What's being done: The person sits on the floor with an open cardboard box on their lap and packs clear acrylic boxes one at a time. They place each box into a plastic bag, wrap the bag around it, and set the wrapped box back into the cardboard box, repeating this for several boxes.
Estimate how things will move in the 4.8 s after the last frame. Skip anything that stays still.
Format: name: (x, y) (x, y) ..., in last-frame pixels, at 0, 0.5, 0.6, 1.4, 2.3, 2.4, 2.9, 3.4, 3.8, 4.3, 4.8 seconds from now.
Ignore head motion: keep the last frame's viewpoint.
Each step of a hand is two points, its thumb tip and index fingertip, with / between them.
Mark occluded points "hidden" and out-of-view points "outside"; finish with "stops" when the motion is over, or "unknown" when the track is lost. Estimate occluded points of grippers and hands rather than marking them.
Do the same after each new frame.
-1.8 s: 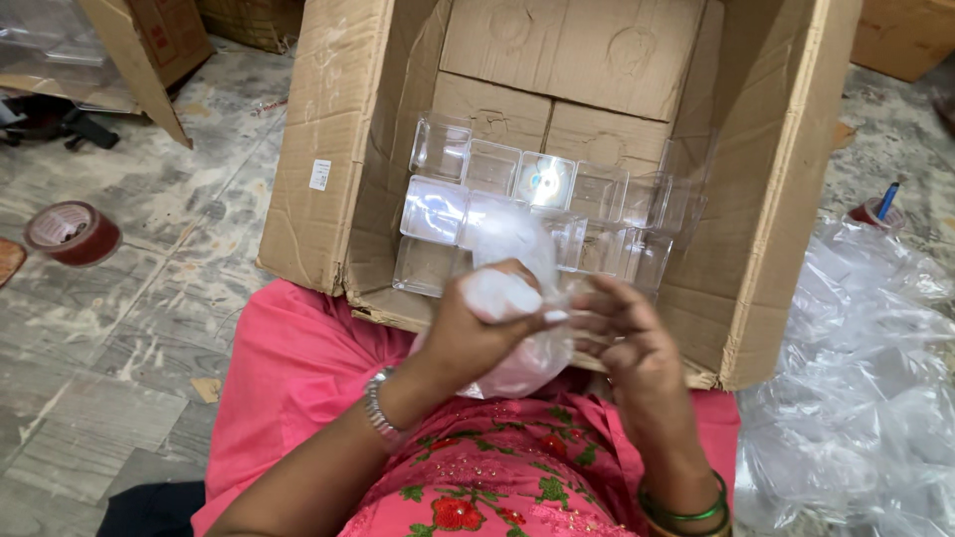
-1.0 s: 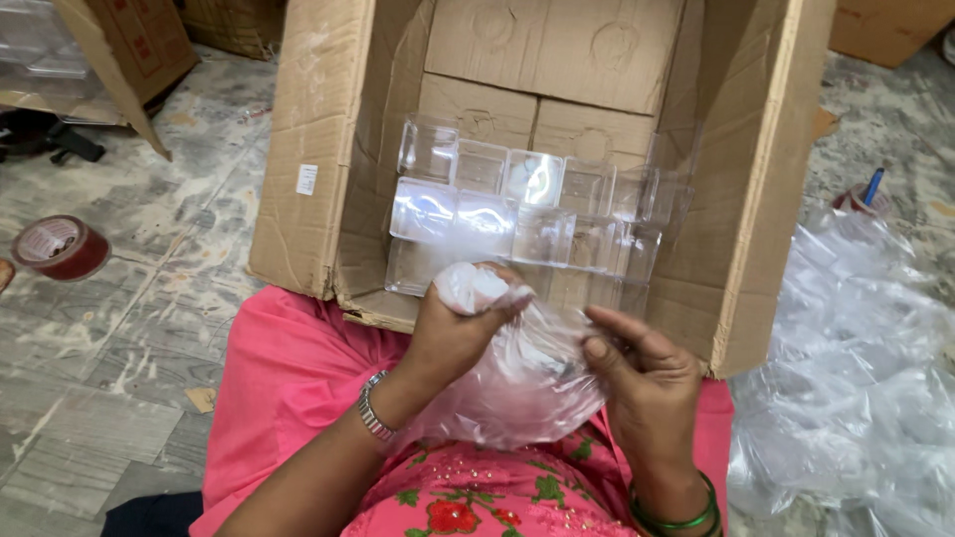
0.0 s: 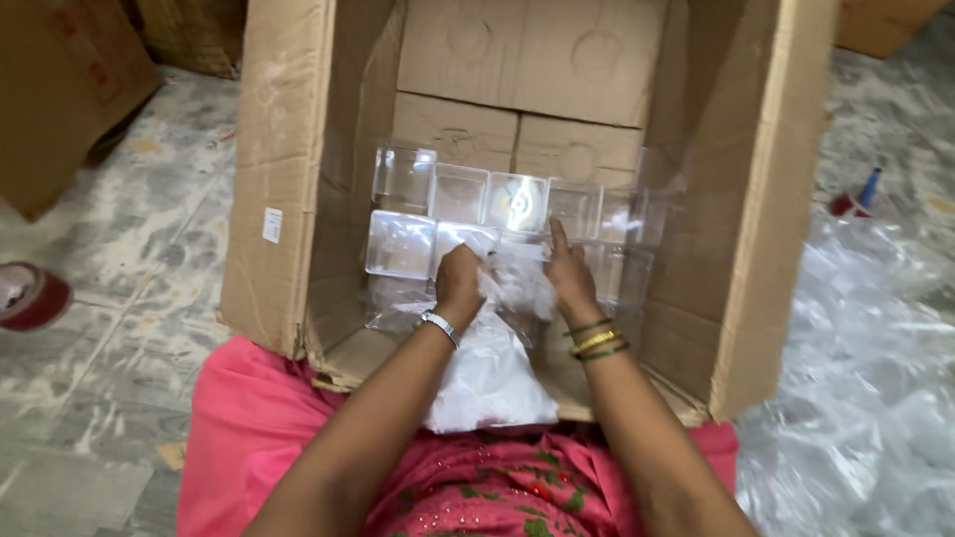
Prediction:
bunch of thin plastic bags: (486, 365) (490, 369) (495, 363) (501, 413) (511, 404) (512, 407) (537, 406) (526, 415) (511, 412) (518, 424) (481, 450)
clear plastic bag: (518, 279) (529, 247) (532, 235) (601, 473) (828, 465) (843, 442) (845, 479) stops
clear acrylic box: (519, 268) (541, 269) (551, 263) (596, 435) (829, 476) (843, 453) hidden hidden hidden hidden hidden
left hand: (490, 260)/(483, 259) (507, 248)/(503, 243) (502, 239)/(504, 236) (584, 345)/(574, 347) (572, 323)/(560, 318) (566, 329)/(556, 317) (588, 344)/(578, 325) (567, 358)/(559, 341) (562, 347)/(547, 325) (557, 356)/(546, 328) (497, 371)/(512, 368)
right hand: (548, 255)/(557, 217) (579, 258)/(566, 235) (600, 255)/(594, 232) (611, 411)/(572, 368) (859, 478)/(905, 502) (859, 467)/(909, 490) (606, 378)/(609, 365) (607, 359)/(616, 344) (619, 357)/(610, 345) (614, 362)/(595, 378) (591, 375)/(575, 379)

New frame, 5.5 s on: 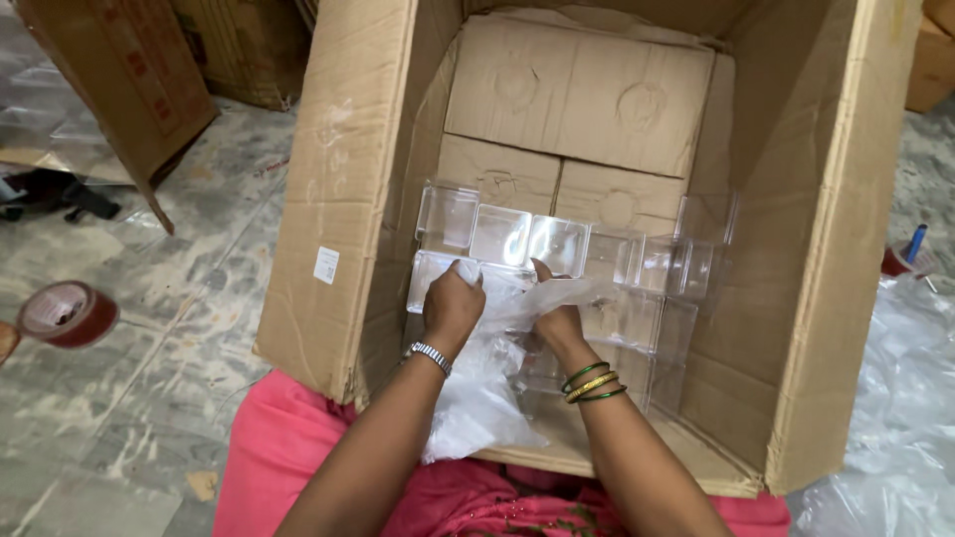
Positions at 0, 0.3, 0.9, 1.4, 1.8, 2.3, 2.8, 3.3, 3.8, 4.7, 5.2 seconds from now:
bunch of thin plastic bags: (470, 388) (472, 392) (522, 455) (513, 468) (533, 463) (527, 476) (512, 483) (507, 464) (432, 423) (429, 395) (461, 447)
clear plastic bag: (534, 301) (528, 296) (570, 410) outside (904, 535) outside stops
clear acrylic box: (515, 321) (525, 310) (593, 401) outside outside outside outside outside hidden hidden hidden
clear plastic bag: hidden hidden hidden hidden hidden hidden hidden (569, 443) (480, 337) (503, 308) (573, 415)
clear acrylic box: hidden hidden hidden hidden hidden hidden hidden hidden hidden (482, 308) (568, 405)
left hand: (477, 276)/(468, 272) (488, 283)/(479, 275) (537, 323)/(551, 321) (616, 401)/(599, 393) (595, 392)/(587, 354) (595, 396)/(593, 386) (584, 409)/(565, 397) (552, 376)/(542, 381) (425, 297)/(436, 291) (432, 275)/(439, 263) (522, 341)/(524, 337)
right hand: (536, 292)/(534, 261) (556, 294)/(543, 283) (644, 357)/(620, 322) (703, 504)/(615, 503) outside (853, 501)/(935, 519) (644, 421)/(639, 402) (604, 405)/(597, 406) (542, 294)/(550, 275) (523, 268)/(513, 271) (596, 403)/(583, 349)

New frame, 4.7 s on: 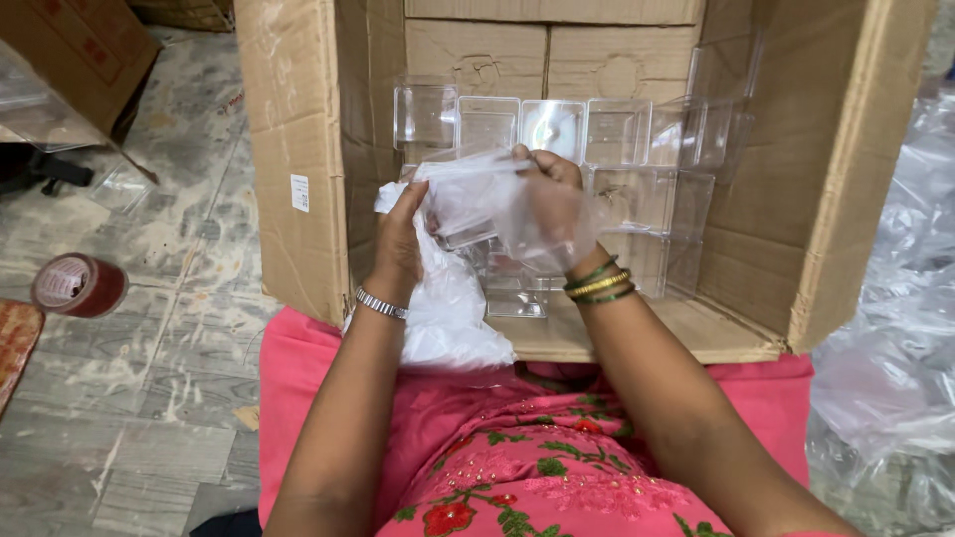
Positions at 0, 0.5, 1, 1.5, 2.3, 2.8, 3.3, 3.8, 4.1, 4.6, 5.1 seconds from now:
bunch of thin plastic bags: (440, 306) (476, 348) (514, 370) (477, 319) (525, 391) (519, 398) (513, 386) (483, 389) (472, 311) (490, 334) (494, 345)
clear plastic bag: (500, 206) (580, 296) (800, 459) (891, 362) (900, 387) stops
clear acrylic box: (477, 209) (575, 287) (808, 457) (890, 360) (899, 374) stops
clear plastic bag: hidden hidden hidden hidden hidden hidden (565, 340) (569, 323) (525, 239) (542, 253) (582, 291)
clear acrylic box: hidden hidden hidden hidden hidden hidden hidden hidden hidden (534, 260) (573, 267)
left hand: (420, 183)/(426, 170) (522, 235)/(525, 231) (571, 272)/(561, 261) (501, 250)/(504, 228) (568, 290)/(572, 244) (545, 283)/(533, 276) (519, 267)/(525, 278) (476, 264)/(487, 272) (474, 216)/(461, 229) (482, 252)/(478, 246) (515, 226)/(526, 225)
right hand: (518, 160)/(508, 166) (607, 285)/(589, 234) (852, 412)/(847, 396) (880, 376)/(948, 381) (601, 327)/(573, 284) (611, 301)/(608, 276) (606, 295)/(599, 291) (672, 250)/(657, 256) (577, 215)/(573, 182) (534, 253)/(518, 230) (590, 250)/(585, 206)

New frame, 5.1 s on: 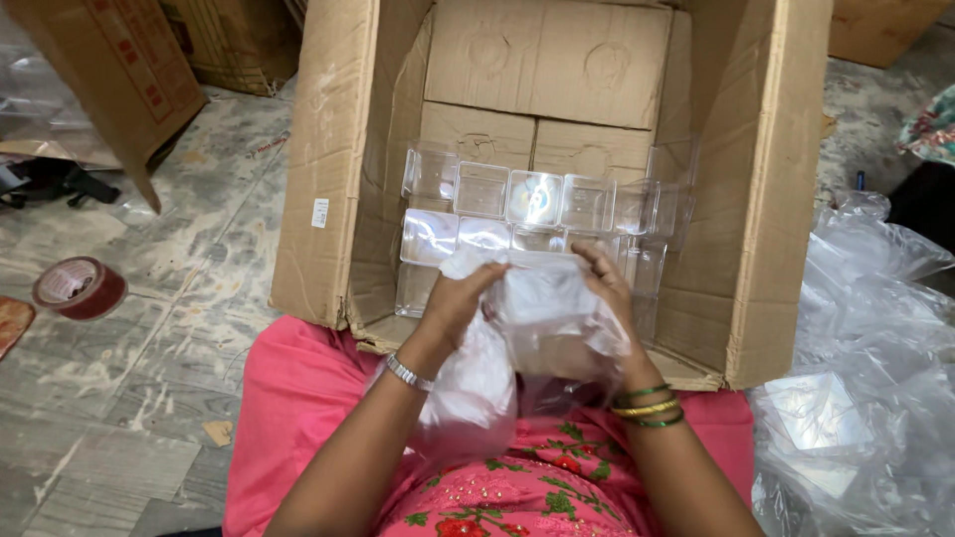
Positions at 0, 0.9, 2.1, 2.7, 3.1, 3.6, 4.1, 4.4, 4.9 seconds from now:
bunch of thin plastic bags: (470, 373) (489, 425) (454, 366) (439, 271) (439, 264) (425, 308) (438, 310) (441, 309) (485, 325)
clear plastic bag: (552, 328) (626, 481) hidden hidden hidden hidden hidden hidden hidden
clear acrylic box: (545, 306) (626, 464) hidden hidden hidden hidden hidden hidden hidden
clear acrylic box: (431, 176) (431, 176) (431, 176) (440, 181) (440, 176) (441, 228) (433, 287) (432, 290) (431, 295)
clear acrylic box: (482, 191) (482, 191) (482, 191) (485, 191) (489, 180) (503, 226) (491, 296) (494, 323) (494, 323)
clear acrylic box: (534, 198) (534, 198) (534, 198) (542, 208) (546, 204) (572, 256) (557, 310) (564, 323) (547, 268)
clear acrylic box: (588, 204) (588, 204) (588, 204) (596, 209) (601, 205) (634, 250) (616, 303) (632, 331) (632, 331)
left hand: (498, 266)/(507, 268) (563, 332)/(548, 335) (461, 260)/(448, 265) (436, 188)/(415, 185) (436, 183)/(419, 185) (432, 243)/(414, 230) (438, 272)/(415, 257) (441, 272)/(421, 256) (490, 278)/(488, 265)
right hand: (560, 291)/(557, 254) (622, 446)/(615, 414) (837, 308)/(880, 313) (599, 227)/(635, 201) (608, 228)/(639, 198) (647, 277)/(659, 255) (633, 308)/(662, 272) (592, 303)/(610, 272) (592, 282)/(596, 244)

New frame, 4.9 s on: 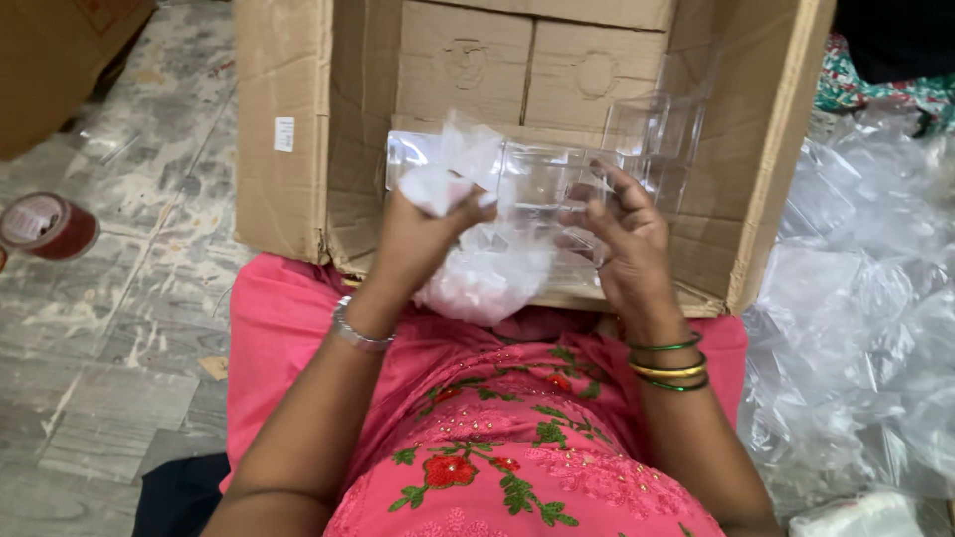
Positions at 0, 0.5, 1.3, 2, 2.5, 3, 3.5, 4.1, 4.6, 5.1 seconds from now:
bunch of thin plastic bags: (477, 254) (491, 331) (505, 328) (513, 339) (401, 279) (391, 286) (501, 303) (475, 305) (496, 305) (500, 309)
clear acrylic box: (545, 191) (537, 255) (551, 255) (548, 274) (647, 157) (547, 244) hidden hidden hidden hidden
left hand: (482, 202)/(479, 188) (515, 229)/(542, 211) (531, 241)/(542, 225) (528, 259)/(542, 236) (467, 233)/(427, 166) (424, 244)/(424, 226) (489, 224)/(505, 193) (512, 254)/(511, 236) (519, 266)/(507, 256) (517, 272)/(505, 252)
right hand: (593, 204)/(598, 162) (565, 281)/(598, 197) (552, 318)/(604, 188) (550, 344)/(612, 198) (615, 225)/(695, 125) (533, 285)/(574, 212) (569, 228)/(559, 221) (516, 273)/(522, 261) (569, 258)/(586, 252) (596, 252)/(577, 269)

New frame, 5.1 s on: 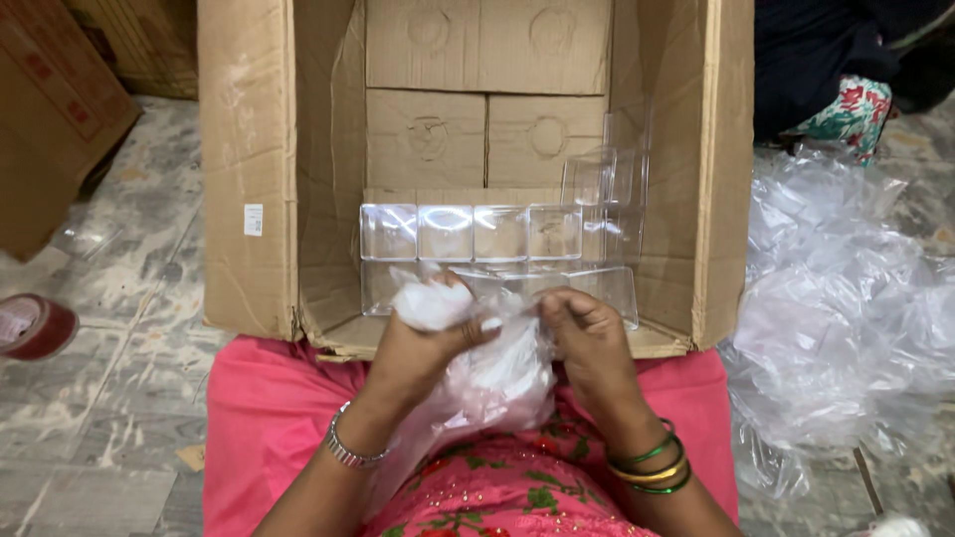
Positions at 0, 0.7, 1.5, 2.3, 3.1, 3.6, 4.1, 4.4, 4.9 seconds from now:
bunch of thin plastic bags: (475, 365) (474, 363) (459, 388) (457, 389) (485, 354) (432, 402) (464, 403) (444, 362) (457, 354)
clear plastic bag: (519, 328) (503, 267) (481, 290) (568, 425) (799, 345) stops
clear plastic bag: hidden hidden hidden hidden hidden (482, 381) (519, 382) (537, 348) (548, 347)
clear acrylic box: hidden (475, 293) (494, 295) (574, 421) hidden hidden hidden hidden hidden
left hand: (487, 327)/(474, 309) (475, 274)/(465, 277) (469, 275)/(470, 293) (496, 289)/(491, 290) (496, 269)/(498, 248) (437, 338)/(426, 322) (460, 337)/(468, 345) (463, 266)/(454, 265) (504, 280)/(497, 292)
right hand: (561, 301)/(546, 318) (560, 267)/(566, 246) (562, 271)/(560, 246) (605, 386)/(574, 363) (892, 429)/outside (523, 356)/(524, 345) (584, 326)/(571, 325) (686, 222)/(666, 241) (632, 270)/(618, 277)

